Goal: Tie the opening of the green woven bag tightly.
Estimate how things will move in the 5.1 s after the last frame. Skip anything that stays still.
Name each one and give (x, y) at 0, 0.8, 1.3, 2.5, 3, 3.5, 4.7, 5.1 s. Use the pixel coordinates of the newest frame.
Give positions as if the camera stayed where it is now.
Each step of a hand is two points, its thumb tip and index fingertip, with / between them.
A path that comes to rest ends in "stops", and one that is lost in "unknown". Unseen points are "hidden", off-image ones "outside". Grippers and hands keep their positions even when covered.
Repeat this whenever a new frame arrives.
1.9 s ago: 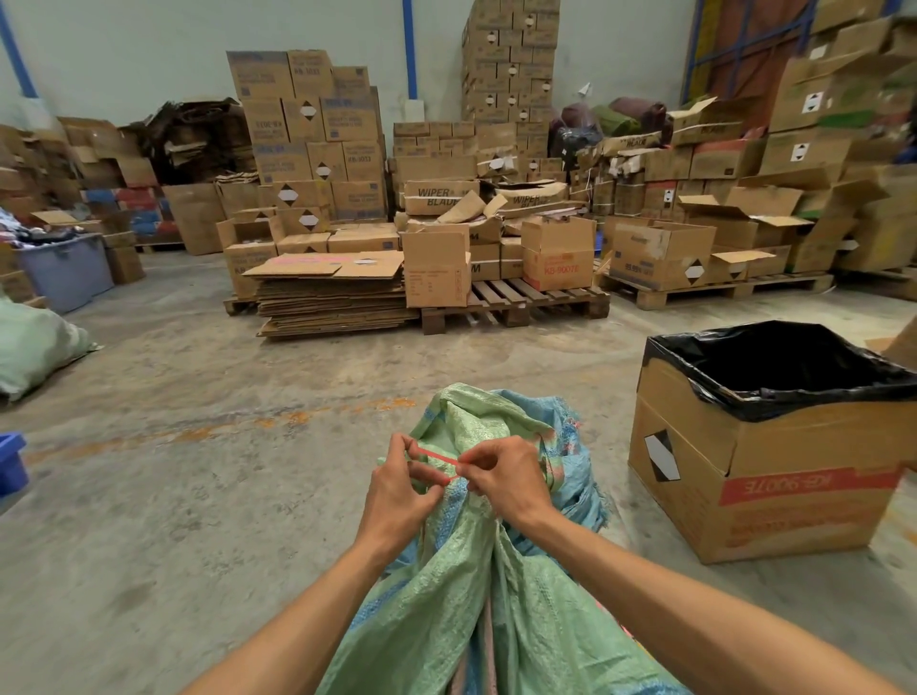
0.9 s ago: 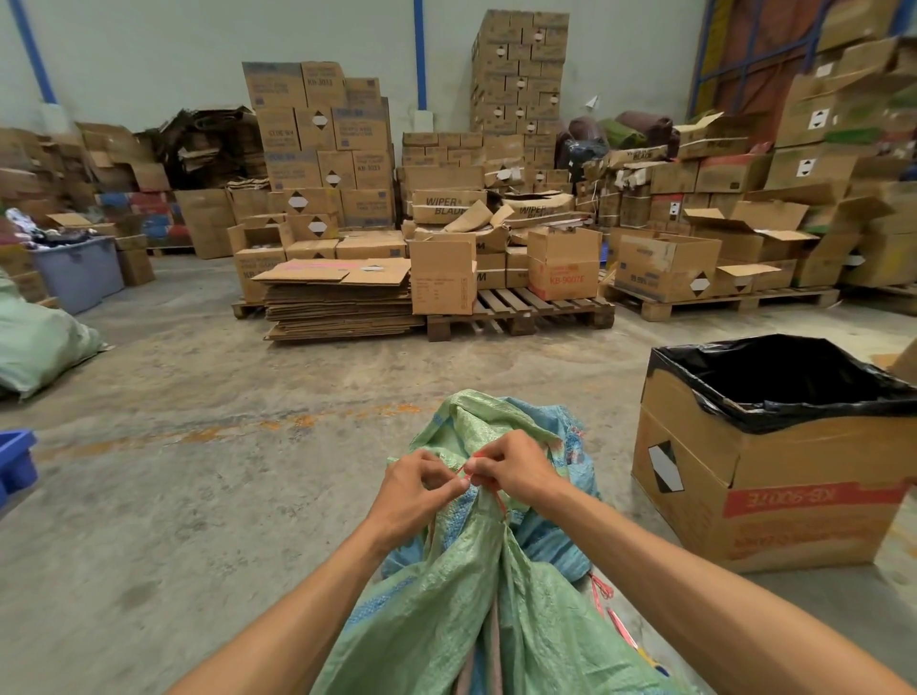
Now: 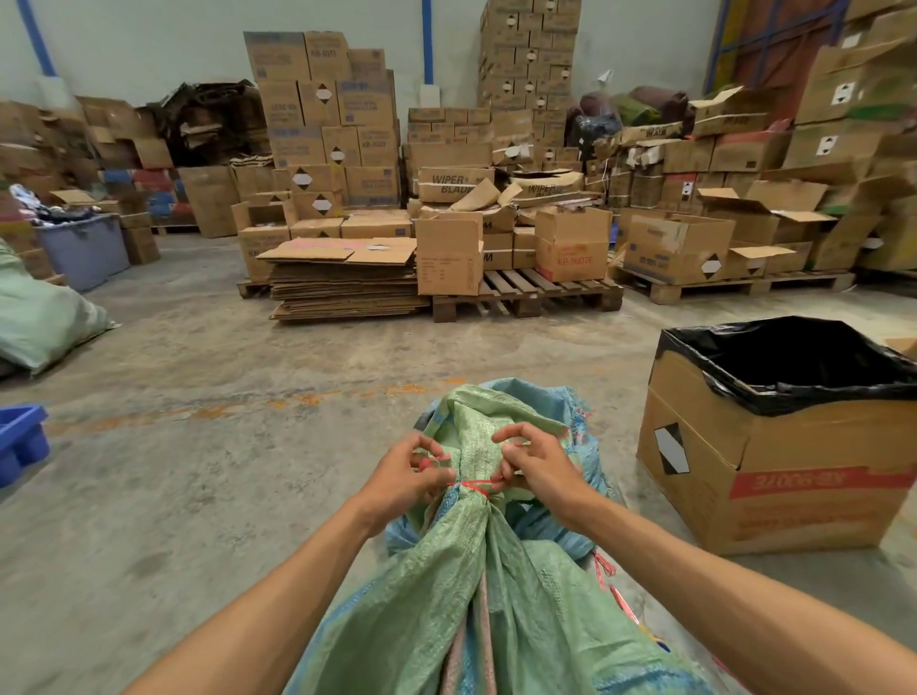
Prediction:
red tie string: (473, 484) (458, 490) (465, 502) (468, 485) (465, 485) (466, 489) (465, 498) (467, 498)
left hand: (452, 473)/(439, 465) (446, 496)/(441, 494) (430, 501)/(433, 505) (455, 460)/(462, 464) (455, 478)/(464, 470) (463, 492)/(460, 485) (463, 502)/(442, 489) (461, 499)/(440, 491)
right hand: (507, 449)/(495, 445) (456, 485)/(483, 509) (499, 495)/(497, 500) (480, 478)/(473, 484) (473, 493)/(465, 484) (469, 503)/(480, 493) (469, 492)/(469, 486) (473, 494)/(467, 495)

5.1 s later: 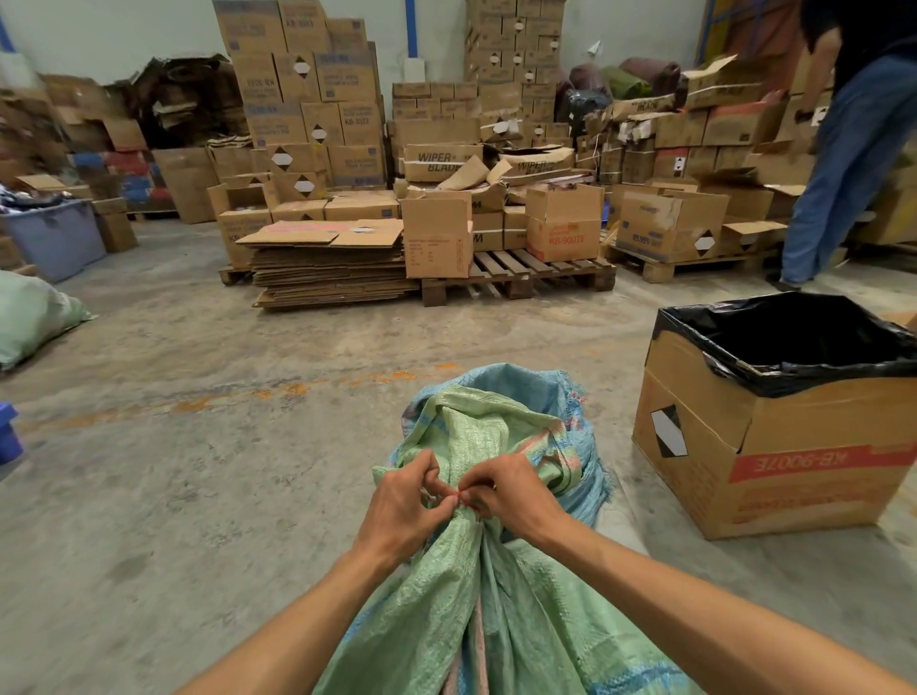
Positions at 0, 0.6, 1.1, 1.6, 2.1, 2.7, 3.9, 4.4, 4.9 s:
green woven bag: (480, 602) (480, 602) (482, 605) (479, 614) (475, 616) (480, 639) (213, 455) (266, 481) (275, 505)
red tie string: (458, 494) (458, 491) (460, 495) (455, 509) (454, 505) (286, 396) stops
left hand: (452, 496)/(428, 488) (462, 504)/(456, 487) (458, 498)/(454, 497) (443, 512)/(439, 518) (426, 514)/(421, 530) (445, 648)/(459, 555) (144, 319)/(147, 309) (217, 426)/(220, 408) (254, 441)/(230, 420)
right hand: (465, 490)/(458, 491) (459, 486)/(463, 497) (458, 489)/(461, 496) (470, 504)/(474, 505) (477, 501)/(481, 503) (509, 666)/(500, 595) (249, 341)/(239, 330) (301, 413)/(315, 410) (316, 446)/(322, 424)

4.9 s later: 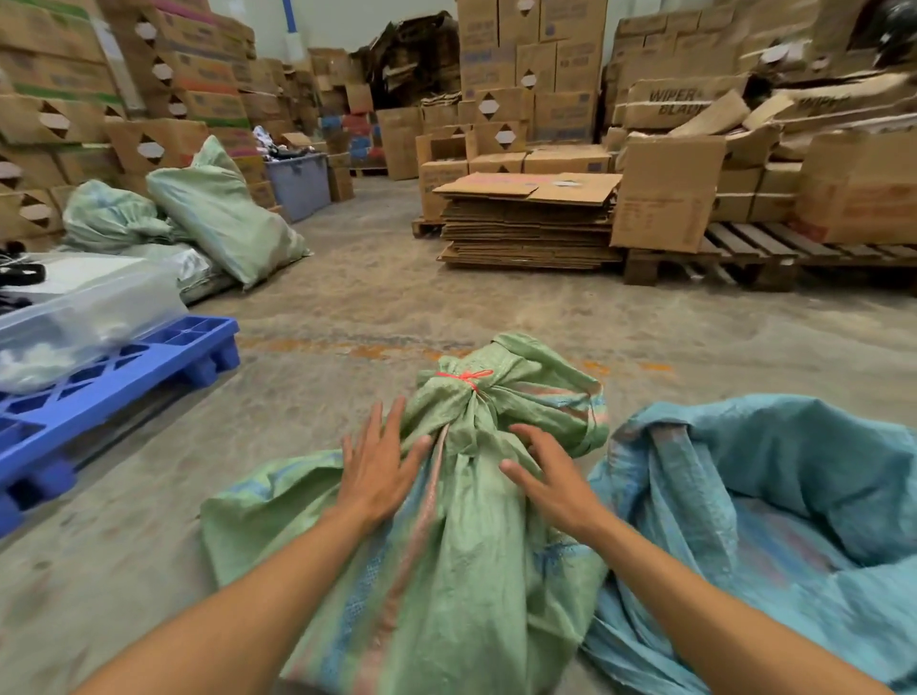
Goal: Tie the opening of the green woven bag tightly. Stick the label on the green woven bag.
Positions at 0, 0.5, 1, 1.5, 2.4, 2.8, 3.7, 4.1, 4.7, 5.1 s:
green woven bag: (437, 530) (599, 489) stops
blue woven bag: (759, 537) (763, 559) (766, 539) (780, 558) (745, 528) (765, 519) (778, 549) (761, 547) (766, 544) (758, 552)
left hand: (425, 431)/(402, 394) (665, 684)/(684, 588) (756, 509)/(765, 489) (852, 559)/(843, 510) (805, 502)/(813, 393) outside/(908, 502) outside/(868, 551) (871, 499)/(827, 500) (807, 469)/(792, 487) outside
right hand: (501, 461)/(509, 428) (779, 663)/(738, 584) outside/(877, 574) outside (893, 557)/(897, 576) outside outside outside outside outside

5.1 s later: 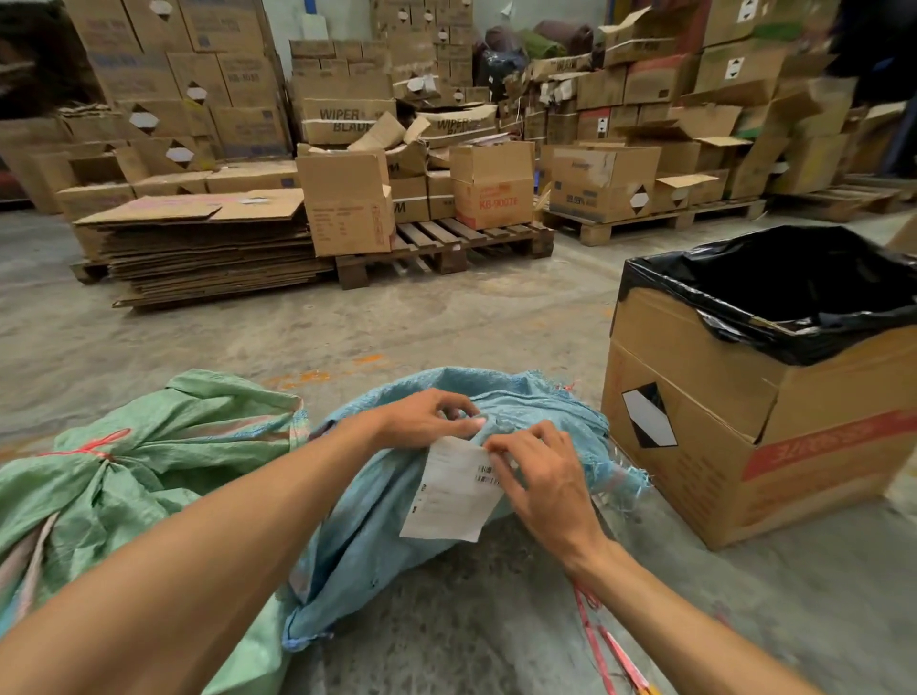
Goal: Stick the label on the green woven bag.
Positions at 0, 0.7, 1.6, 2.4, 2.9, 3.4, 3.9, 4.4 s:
blue woven bag: (415, 487) (423, 476) (406, 461) (396, 453) (430, 524) (427, 524) (460, 487) (460, 487)
white paper label: (454, 490) (446, 500) (414, 476) (442, 457) (461, 476) (400, 503) (243, 596) outside
left hand: (487, 419)/(483, 429) (456, 421)/(451, 421) (401, 419)/(375, 416) (360, 445)/(349, 428) (427, 441)/(442, 454) (364, 493)/(381, 464) (158, 494)/(127, 536) (89, 647)/(104, 547)
right hand: (491, 452)/(491, 443) (477, 490)/(475, 485) (456, 467)/(457, 464) (506, 426)/(502, 418) (509, 424)/(507, 421) (472, 432)/(468, 431) (358, 468)/(357, 466) (84, 627)/(92, 640)

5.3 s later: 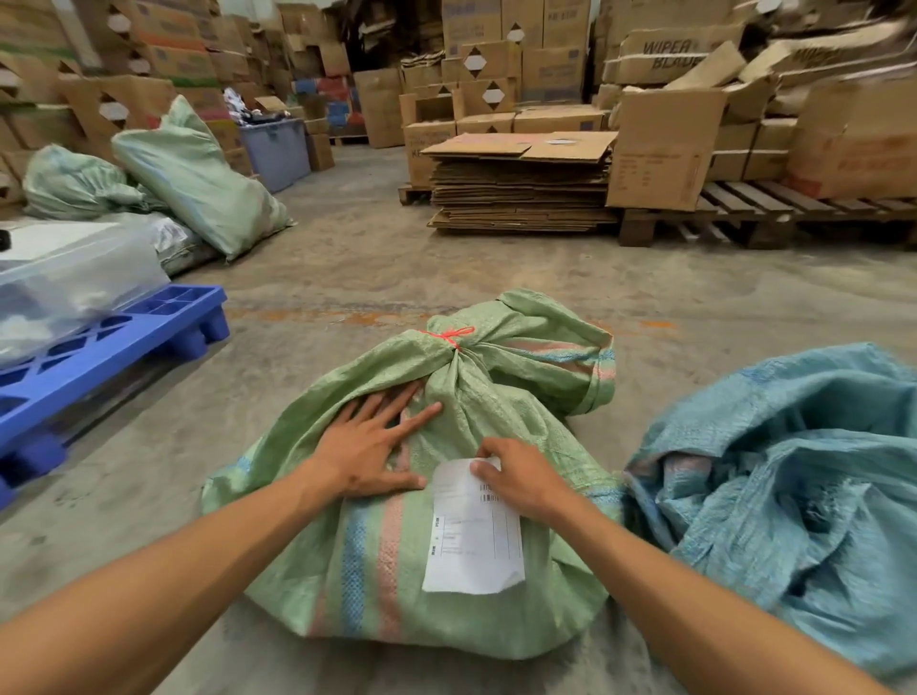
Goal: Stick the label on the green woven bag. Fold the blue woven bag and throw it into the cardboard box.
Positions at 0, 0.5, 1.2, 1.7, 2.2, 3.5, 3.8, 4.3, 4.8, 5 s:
blue woven bag: (795, 494) (795, 494) (795, 494) (795, 494) (795, 494) (764, 530) (764, 535) (879, 526) outside outside
white paper label: (474, 527) (478, 534) (479, 551) (477, 579) (483, 603) (695, 580) stops
left hand: (431, 481)/(440, 401) (402, 471)/(424, 450) (447, 599)/(454, 469) (448, 644)/(463, 491) (452, 648)/(468, 496) (641, 460)/(652, 444) (729, 430)/(743, 440) (767, 572)/(755, 469) (788, 362)/(766, 359) (807, 218)/(792, 241)
right hand: (473, 456)/(475, 461) (456, 562)/(456, 483) (464, 599)/(498, 511) (492, 612)/(515, 539) (503, 642)/(502, 521) outside (914, 510)/(907, 477) outside outside outside

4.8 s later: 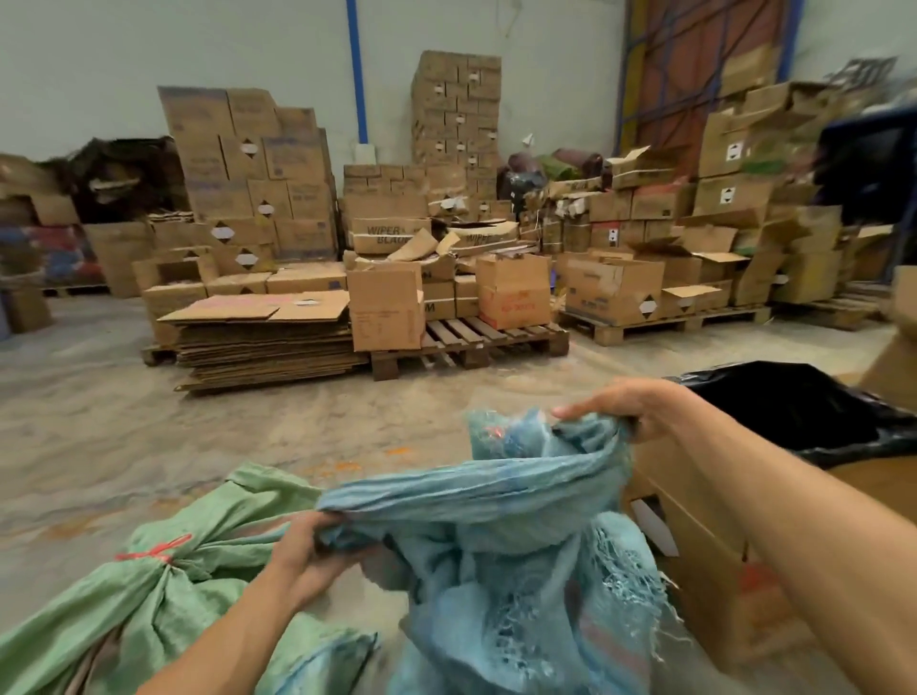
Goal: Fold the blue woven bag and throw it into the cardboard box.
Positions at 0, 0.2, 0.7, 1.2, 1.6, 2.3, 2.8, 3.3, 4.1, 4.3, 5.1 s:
blue woven bag: (516, 552) (513, 560) (540, 594) (496, 519) (487, 451) (475, 475) (463, 464) (505, 480) (493, 498) (500, 495) (490, 441)
left hand: (365, 513)/(373, 505) (332, 432)/(352, 434) (381, 514)/(373, 529) (330, 491)/(310, 501) (278, 366)/(284, 355) (347, 301)/(328, 301) (411, 255)/(357, 244) (453, 406)/(477, 305) (414, 367)/(419, 358) (419, 351)/(435, 341) (401, 298)/(377, 316)
right hand: (551, 430)/(572, 437) (625, 480)/(640, 475) (696, 484)/(692, 470) (635, 406)/(644, 374) (699, 380)/(684, 382) (582, 470)/(585, 434) (454, 471)/(504, 379) (530, 388)/(513, 384) (552, 460)/(546, 403) (587, 455)/(547, 425) (536, 319)/(535, 331)

